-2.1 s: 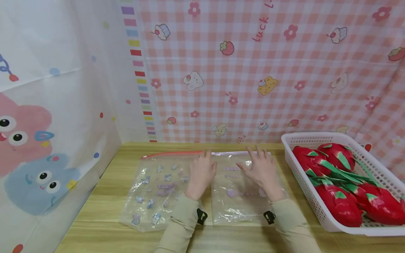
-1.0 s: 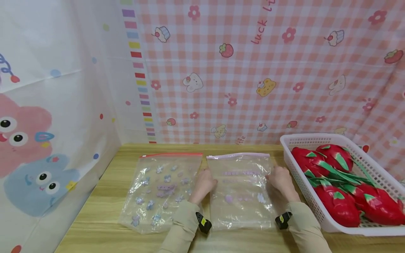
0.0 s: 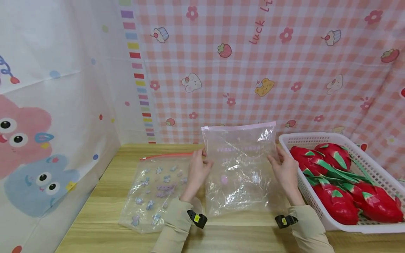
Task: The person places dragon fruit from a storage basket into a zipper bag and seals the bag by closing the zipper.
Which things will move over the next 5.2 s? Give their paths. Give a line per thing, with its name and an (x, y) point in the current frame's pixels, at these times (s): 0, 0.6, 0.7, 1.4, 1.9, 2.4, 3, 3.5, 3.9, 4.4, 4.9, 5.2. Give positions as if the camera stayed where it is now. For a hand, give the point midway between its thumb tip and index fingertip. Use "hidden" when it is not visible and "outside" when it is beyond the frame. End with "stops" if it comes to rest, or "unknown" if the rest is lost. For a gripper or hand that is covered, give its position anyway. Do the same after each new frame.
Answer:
clear bag with pink zipper: (241, 169) (243, 157) (244, 156) (242, 151) (243, 156) (244, 162) (242, 162) (239, 161) (231, 166) (235, 177) (234, 180) (236, 180)
left hand: (208, 153) (206, 146) (206, 145) (222, 131) (220, 139) (221, 142) (214, 136) (213, 140) (198, 133) (220, 136) (225, 149) (228, 148)
right hand: (268, 149) (272, 145) (273, 145) (270, 148) (277, 161) (248, 131) (240, 135) (247, 131) (261, 139) (261, 148) (264, 154) (268, 151)

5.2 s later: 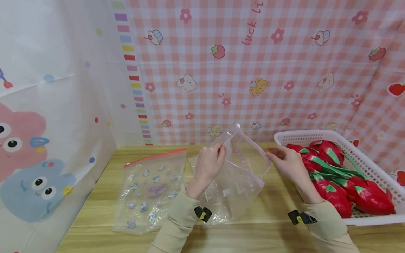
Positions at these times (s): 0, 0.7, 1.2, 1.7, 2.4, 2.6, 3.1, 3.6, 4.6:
clear bag with pink zipper: (232, 179) (232, 177) (233, 178) (233, 179) (232, 178) (231, 178) (231, 178) (231, 179) (228, 186)
red dragon fruit with green tips: (306, 157) (306, 157) (301, 157) (301, 157) (305, 143) (304, 139) (300, 134) (283, 136) (251, 161)
right hand: (263, 149) (290, 147) (291, 156) (291, 157) (298, 144) (297, 141) (293, 139) (275, 141) (243, 157)

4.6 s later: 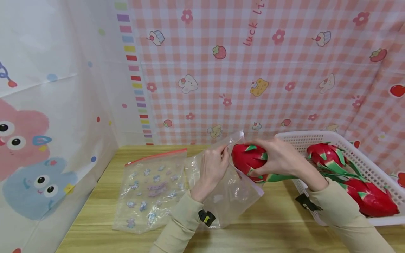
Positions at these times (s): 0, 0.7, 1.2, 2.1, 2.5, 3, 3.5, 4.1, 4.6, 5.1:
clear bag with pink zipper: (228, 186) (229, 188) (222, 180) (226, 166) (227, 166) (235, 162) (234, 164) (239, 167) stops
red dragon fruit with green tips: (251, 160) (249, 161) (241, 164) (231, 178) (218, 181) (232, 178) (230, 183) stops
left hand: (226, 147) (229, 151) (228, 149) (229, 148) (214, 139) (210, 133) (214, 139) (215, 143) stops
right hand: (244, 157) (240, 152) (233, 159) (239, 153) (251, 150) (260, 134) (256, 137) (295, 152) (311, 184) (310, 180)

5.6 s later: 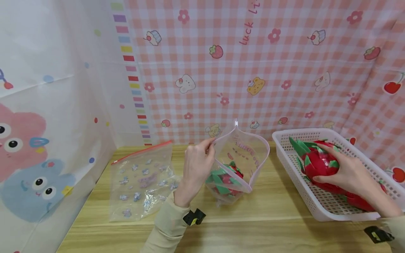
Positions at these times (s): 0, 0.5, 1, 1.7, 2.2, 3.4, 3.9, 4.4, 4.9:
clear bag with pink zipper: (235, 164) (234, 165) (234, 165) (232, 167) (231, 173) (229, 173) (228, 174) (225, 172) (225, 169)
red dragon fruit with green tips: (323, 169) (317, 155) (311, 152) (281, 154) (250, 147) (235, 144) (233, 147) (227, 155) (220, 154)
left hand: (213, 141) (214, 140) (214, 140) (215, 140) (215, 139) (211, 142) (209, 147) (204, 144) (204, 141)
right hand: (308, 159) (305, 146) (300, 142) (267, 138) (243, 130) (237, 128) (232, 132) (222, 146) (225, 141)

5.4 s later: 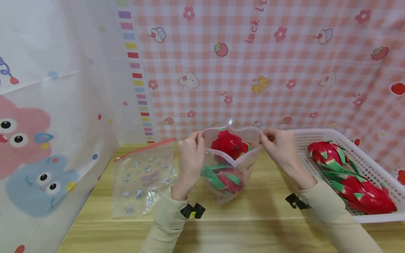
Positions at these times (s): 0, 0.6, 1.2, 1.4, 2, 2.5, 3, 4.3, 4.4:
clear bag with pink zipper: (230, 163) (230, 170) (230, 166) (231, 164) (235, 161) (232, 171) (233, 173) (237, 175) (236, 175)
red dragon fruit with green tips: (228, 181) (227, 193) (228, 193) (226, 190) (220, 176) (219, 186) (220, 187) (225, 193) (225, 191)
red dragon fruit with green tips: (229, 146) (229, 155) (232, 154) (233, 153) (248, 157) (246, 166) (246, 168) stops
left hand: (202, 137) (207, 140) (215, 159) (217, 165) (195, 142) (191, 148) (190, 152) (247, 141) (241, 141)
right hand: (256, 138) (246, 127) (232, 130) (240, 129) (270, 133) (265, 142) (265, 143) (261, 143) (262, 143)

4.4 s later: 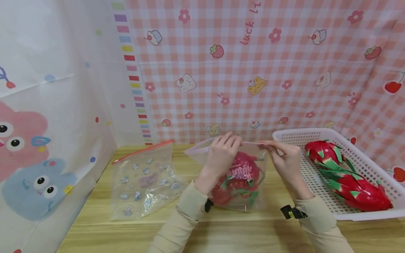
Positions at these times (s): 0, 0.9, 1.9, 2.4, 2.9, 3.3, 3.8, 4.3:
clear bag with pink zipper: (234, 176) (233, 175) (231, 172) (234, 170) (244, 169) stops
clear bag with red zipper: (146, 181) (146, 181) (146, 181) (146, 181) (146, 181) (146, 181) (146, 181) (153, 185)
red dragon fruit with green tips: (222, 192) (219, 187) (223, 183) (229, 181) (239, 179) stops
red dragon fruit with green tips: (245, 170) (245, 168) (243, 167) (243, 165) (254, 162) (257, 159) (254, 162) (254, 162)
left hand: (238, 141) (202, 144) (201, 152) (218, 162) (226, 160) (193, 155) (122, 173) unknown
right hand: (258, 143) (265, 142) (258, 150) (251, 164) (261, 161) (238, 154) (188, 161) (181, 172)

